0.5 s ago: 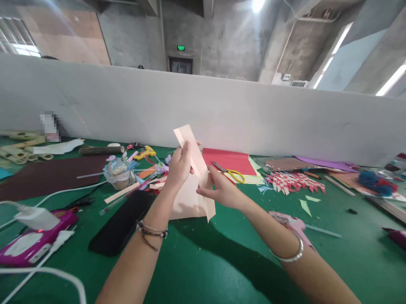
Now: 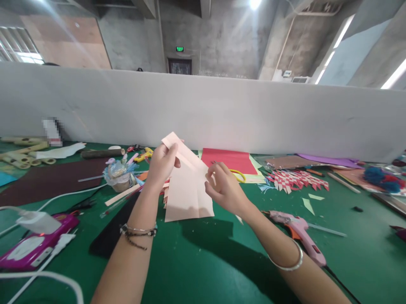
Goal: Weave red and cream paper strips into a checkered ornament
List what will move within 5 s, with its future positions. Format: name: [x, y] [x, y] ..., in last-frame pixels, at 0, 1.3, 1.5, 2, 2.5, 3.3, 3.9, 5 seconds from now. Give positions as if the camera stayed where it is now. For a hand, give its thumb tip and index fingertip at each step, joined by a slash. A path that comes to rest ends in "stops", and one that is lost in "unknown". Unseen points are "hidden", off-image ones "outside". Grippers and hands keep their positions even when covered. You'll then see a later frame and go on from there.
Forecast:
cream paper strip: [190, 162] [225, 242] [226, 243] [225, 256] [225, 247] [239, 195] [218, 221] [232, 235]
left hand: [177, 145]/[183, 143] [221, 243]/[215, 241] [221, 243]/[215, 244] [205, 251]/[194, 273] [172, 240]/[155, 254] [246, 195]/[254, 215] [240, 200]/[241, 202] [225, 167]/[226, 181]
right hand: [208, 184]/[209, 179] [228, 237]/[232, 244] [222, 246]/[225, 245] [246, 255]/[259, 275] [288, 244]/[306, 264] [240, 169]/[247, 172] [239, 166]/[244, 166] [222, 168]/[230, 180]

